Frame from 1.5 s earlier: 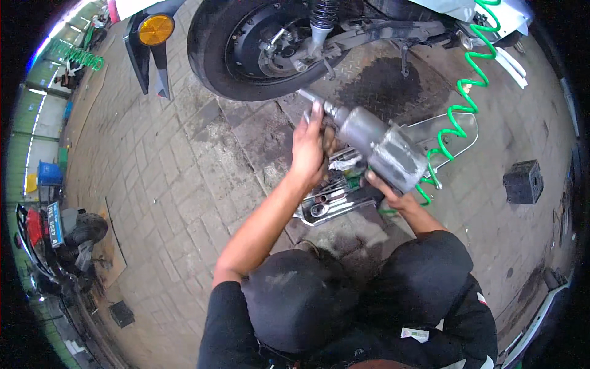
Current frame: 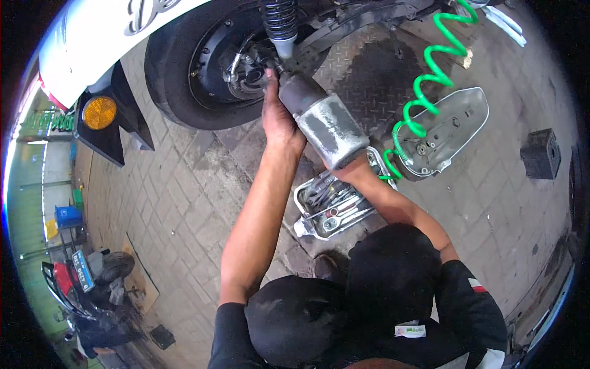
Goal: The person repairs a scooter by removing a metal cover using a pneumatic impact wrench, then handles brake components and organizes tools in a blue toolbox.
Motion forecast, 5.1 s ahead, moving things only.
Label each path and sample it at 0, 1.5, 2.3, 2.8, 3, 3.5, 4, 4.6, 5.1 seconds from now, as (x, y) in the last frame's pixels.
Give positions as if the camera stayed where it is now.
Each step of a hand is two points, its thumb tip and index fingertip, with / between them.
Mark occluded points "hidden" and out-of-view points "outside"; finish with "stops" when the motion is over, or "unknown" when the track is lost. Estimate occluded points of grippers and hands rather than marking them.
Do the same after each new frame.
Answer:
pneumatic impact wrench: (323, 122) (300, 143) (292, 146) (296, 156) (325, 184) (376, 238) (390, 237) (398, 225) (398, 225)
left hand: (268, 71)/(293, 70) (249, 92)/(267, 86) (234, 89)/(254, 81) (236, 83)/(247, 81) (233, 83)/(240, 84) (309, 175)/(301, 175) (334, 203)/(328, 194) (288, 103)/(299, 108) (283, 107)/(312, 99)
right hand: (314, 148)/(310, 130) (299, 163)/(297, 151) (296, 169)/(298, 147) (319, 167)/(311, 136) (353, 173)/(340, 157) (393, 227)/(385, 222) (405, 230)/(392, 224) (414, 263)/(408, 238) (412, 267)/(407, 241)

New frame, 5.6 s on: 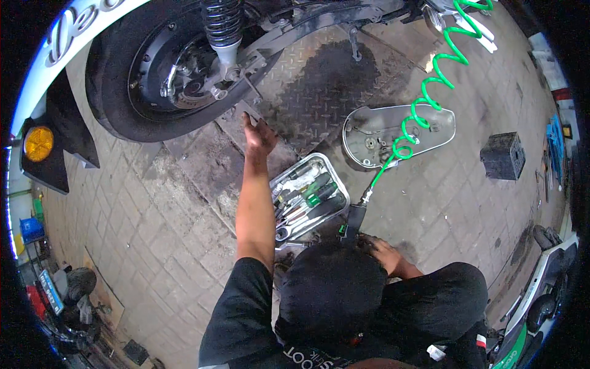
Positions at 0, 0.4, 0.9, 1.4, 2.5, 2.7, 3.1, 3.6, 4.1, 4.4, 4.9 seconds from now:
left hand: (240, 112)/(269, 113) (256, 118)/(289, 111) (267, 127)/(292, 130) (234, 124)/(259, 120) (223, 112)/(234, 103) (219, 120)/(232, 105) (188, 181)/(191, 170) (187, 270)/(178, 269) (187, 272)/(180, 270) (187, 271)/(178, 270) (204, 247)/(203, 246)
right hand: (375, 275)/(362, 247) (374, 272)/(361, 246) (367, 266)/(358, 246) (367, 270)/(360, 246) (371, 274)/(366, 252) (371, 269)/(366, 249) (387, 246)/(378, 228) (214, 165)/(203, 156) (239, 194)/(229, 192) (323, 177)/(313, 165) (355, 223)/(355, 213)

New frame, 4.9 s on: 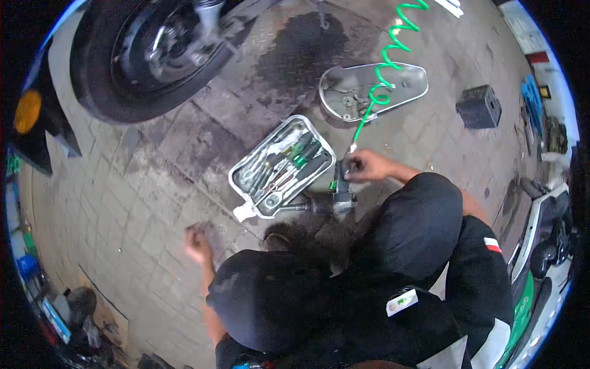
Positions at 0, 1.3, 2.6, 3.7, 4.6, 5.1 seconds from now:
yellow and black screwdriver: hidden (237, 157) (258, 163) (270, 184) stops
crumpled white rag: (286, 143) (245, 136) (273, 162) stops
left hand: (197, 230)/(196, 229) (230, 172)/(227, 165) (239, 167)/(243, 172) (232, 213)/(233, 211) (269, 189)/(259, 174) (270, 240)/(270, 231)
right hand: (347, 178)/(345, 169) (386, 109)/(390, 103) (312, 169)/(310, 160) (283, 215)/(274, 207) (377, 97)/(381, 89) (412, 74)/(410, 71)

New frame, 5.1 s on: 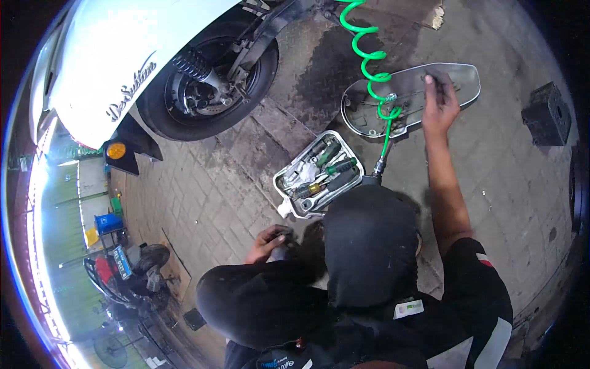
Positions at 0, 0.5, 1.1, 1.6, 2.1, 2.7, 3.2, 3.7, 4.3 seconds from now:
left hand: (282, 236)/(287, 229) (258, 212)/(263, 211) (243, 218)/(240, 209) (254, 261)/(246, 254) (252, 263)/(248, 258) (252, 261)/(245, 255) (254, 257)/(242, 252) (286, 227)/(287, 210) (287, 228)/(288, 212)
right hand: (426, 78)/(427, 74) (322, 102)/(322, 94) (305, 148)/(311, 128) (267, 166)/(271, 155) (247, 191)/(251, 182) (270, 161)/(279, 138) (290, 120)/(310, 102) (285, 115)/(310, 110) (287, 102)/(310, 94)

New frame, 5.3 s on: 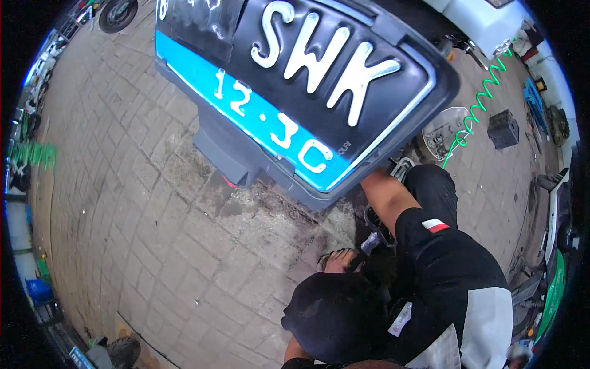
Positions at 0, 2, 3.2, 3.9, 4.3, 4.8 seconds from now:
left hand: (362, 265)/(354, 252) (357, 265)/(351, 254) (352, 241)/(349, 236) (357, 252)/(357, 244) (387, 238)/(396, 230) (388, 236)/(391, 230)
right hand: (328, 130)/(348, 118) (341, 140)/(357, 132) (420, 163)/(418, 155) (426, 218)/(418, 214) (417, 239)/(412, 228) (417, 238)/(413, 226)

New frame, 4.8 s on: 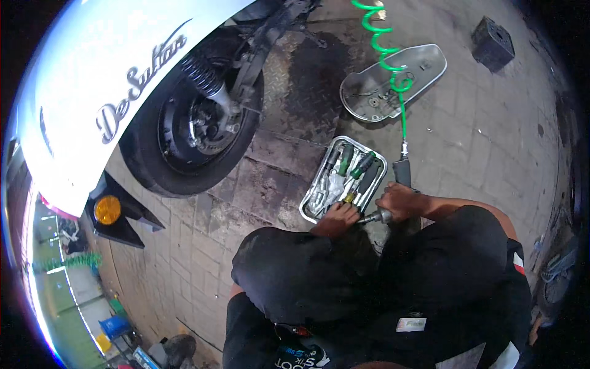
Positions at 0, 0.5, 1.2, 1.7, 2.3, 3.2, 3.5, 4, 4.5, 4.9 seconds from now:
pneumatic impact wrench: (400, 198) (413, 177) (410, 164) (413, 170) (414, 172) (413, 173) (411, 170) (407, 175) (414, 174) (414, 174)
left hand: (353, 222)/(355, 216) (338, 215)/(342, 202) (203, 146)/(201, 107) (203, 142)/(201, 107) (204, 141)/(205, 101) (204, 143)/(205, 106) (205, 138)/(209, 100) (204, 147)/(203, 111) (202, 143)/(201, 109) (200, 143)/(202, 107)
right hand: (393, 218)/(385, 206) (412, 199)/(402, 187) (402, 191)/(398, 186) (381, 200)/(379, 183) (389, 195)/(388, 180) (397, 199)/(394, 183) (393, 192)/(390, 177) (398, 197)/(396, 180) (379, 197)/(366, 183) (353, 205)/(344, 187)

